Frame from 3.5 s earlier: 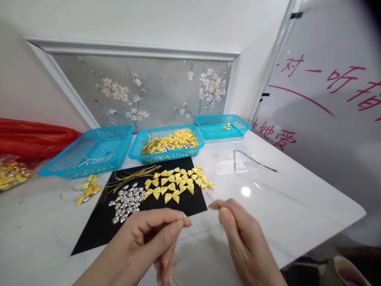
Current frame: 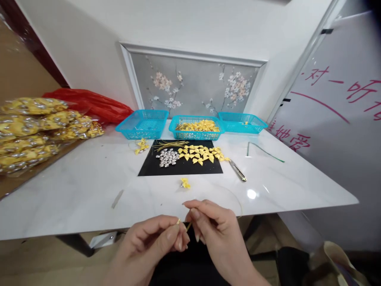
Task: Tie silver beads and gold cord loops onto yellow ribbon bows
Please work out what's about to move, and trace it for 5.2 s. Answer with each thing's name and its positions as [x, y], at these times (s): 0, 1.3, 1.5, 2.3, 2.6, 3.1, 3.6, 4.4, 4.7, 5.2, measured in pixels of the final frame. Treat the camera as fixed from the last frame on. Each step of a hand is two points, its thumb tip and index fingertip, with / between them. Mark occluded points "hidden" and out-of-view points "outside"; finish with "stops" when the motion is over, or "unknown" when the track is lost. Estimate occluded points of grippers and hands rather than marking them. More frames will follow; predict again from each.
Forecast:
gold cord loop: [188, 228] [184, 246] [185, 249] [185, 254] [188, 240] [192, 240] [190, 238] [192, 227] [197, 220] [204, 217]
left hand: [187, 223]/[184, 243] [189, 240]/[182, 240] [186, 240]/[180, 240] [179, 235]/[179, 229] [185, 236]/[187, 230] [183, 229]/[192, 242] [184, 229]/[189, 247] [189, 221]/[193, 233] [191, 216]/[198, 227] [188, 174]/[186, 173]
right hand: [192, 209]/[180, 208] [190, 232]/[183, 221] [191, 234]/[180, 223] [197, 230]/[181, 239] [200, 228]/[187, 234] [202, 226]/[192, 233] [202, 225]/[189, 232] [205, 215]/[191, 223] [207, 211]/[196, 218] [216, 205]/[207, 213]

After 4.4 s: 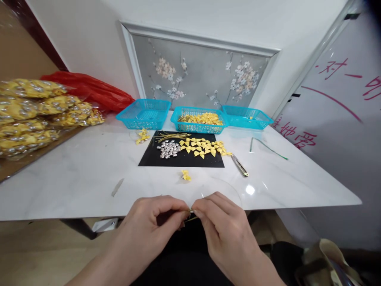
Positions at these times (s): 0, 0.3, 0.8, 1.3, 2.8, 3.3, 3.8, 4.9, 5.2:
yellow ribbon bow with silver bead: [186, 176] [186, 176] [187, 175] [189, 177] [200, 195] [199, 194] [196, 196] [193, 195] [193, 197]
gold cord loop: [191, 218] [196, 211] [203, 209] [206, 203] [200, 216] [196, 214] [195, 213] [192, 215] [192, 212]
left hand: [187, 212]/[191, 224] [190, 207]/[196, 218] [188, 166]/[186, 164] [188, 168]/[185, 172] [189, 201]/[198, 205] [185, 199]/[194, 207] [186, 200]/[193, 210] [187, 199]/[189, 210] [185, 199]/[191, 204]
right hand: [204, 207]/[190, 214] [207, 203]/[195, 209] [216, 198]/[206, 205] [216, 194]/[209, 202] [215, 200]/[199, 198] [212, 201]/[197, 200] [211, 200]/[196, 199] [206, 199]/[192, 197] [207, 202]/[190, 196]

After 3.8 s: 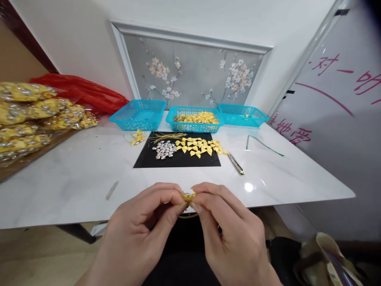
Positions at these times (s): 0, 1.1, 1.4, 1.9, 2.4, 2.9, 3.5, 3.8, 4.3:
yellow ribbon bow with silver bead: [188, 198] [185, 197] [185, 199] [186, 197] [186, 192] [182, 193] [177, 189] [176, 196] [174, 194]
gold cord loop: [188, 215] [185, 218] [185, 215] [184, 214] [182, 214] [178, 208] [170, 210] [171, 209] [176, 212]
thin yellow thread with needle: hidden hidden hidden hidden hidden [218, 224] [204, 229] [197, 232] [183, 237]
left hand: [179, 202]/[186, 212] [179, 202]/[182, 213] [178, 201]/[184, 206] [175, 198]/[185, 204] [178, 194]/[183, 201] [173, 191]/[173, 197] [169, 192]/[171, 196] [172, 190]/[171, 197] [175, 186]/[172, 196]
right hand: [203, 202]/[189, 202] [198, 200]/[184, 200] [200, 203]/[182, 198] [201, 203]/[182, 201] [196, 196]/[181, 199] [221, 177]/[205, 174] [180, 205]/[168, 216] [184, 235]/[163, 222] [198, 212]/[185, 186]

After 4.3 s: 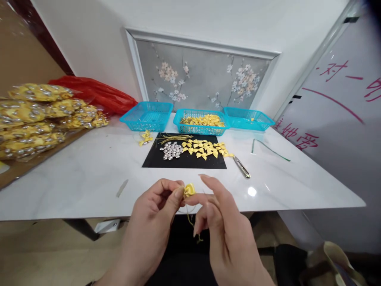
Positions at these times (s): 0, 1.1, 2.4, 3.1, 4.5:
yellow ribbon bow with silver bead: [189, 191] [191, 194] [192, 185] [192, 180] [190, 182]
gold cord loop: [188, 209] [185, 214] [188, 199] [188, 194] [188, 193]
thin yellow thread with needle: [196, 232] [186, 235] [196, 220] [192, 204] [191, 207]
left hand: [187, 184]/[184, 194] [186, 193]/[187, 201] [187, 183]/[187, 190] [189, 179]/[188, 185] [184, 181]/[187, 188]
right hand: [210, 210]/[199, 184] [202, 198]/[193, 207] [199, 186]/[195, 196] [201, 185]/[193, 194] [199, 181]/[193, 190]

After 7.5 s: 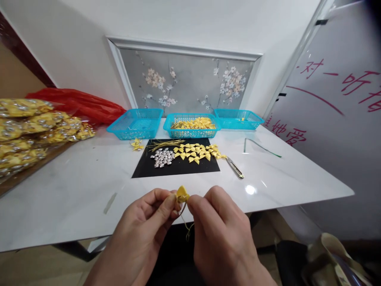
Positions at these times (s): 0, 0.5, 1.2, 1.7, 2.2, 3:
yellow ribbon bow with silver bead: [182, 195] [184, 197] [182, 206] [182, 208] [187, 206] [183, 206]
gold cord loop: [181, 210] [180, 211] [177, 219] [176, 222] [177, 225] [176, 226]
thin yellow thread with needle: [188, 230] [179, 235] [175, 240] [173, 240] [167, 248] [165, 251]
left hand: [185, 196]/[178, 201] [184, 194]/[180, 208] [181, 201]/[177, 216] [177, 202]/[175, 218] [180, 203]/[179, 217] [182, 208]/[180, 214]
right hand: [200, 205]/[185, 217] [198, 200]/[187, 212] [193, 204]/[185, 215] [192, 207]/[184, 219] [184, 207]/[183, 217] [197, 208]/[195, 212]

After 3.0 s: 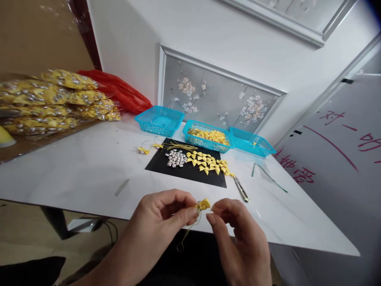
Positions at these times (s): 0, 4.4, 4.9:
yellow ribbon bow with silver bead: [203, 206] [182, 197] [188, 207]
gold cord loop: [194, 222] [173, 217] [180, 231]
thin yellow thread with needle: [182, 241] [182, 256] [191, 245]
left hand: [202, 207]/[199, 213] [178, 196]/[177, 191] [180, 206]/[188, 201]

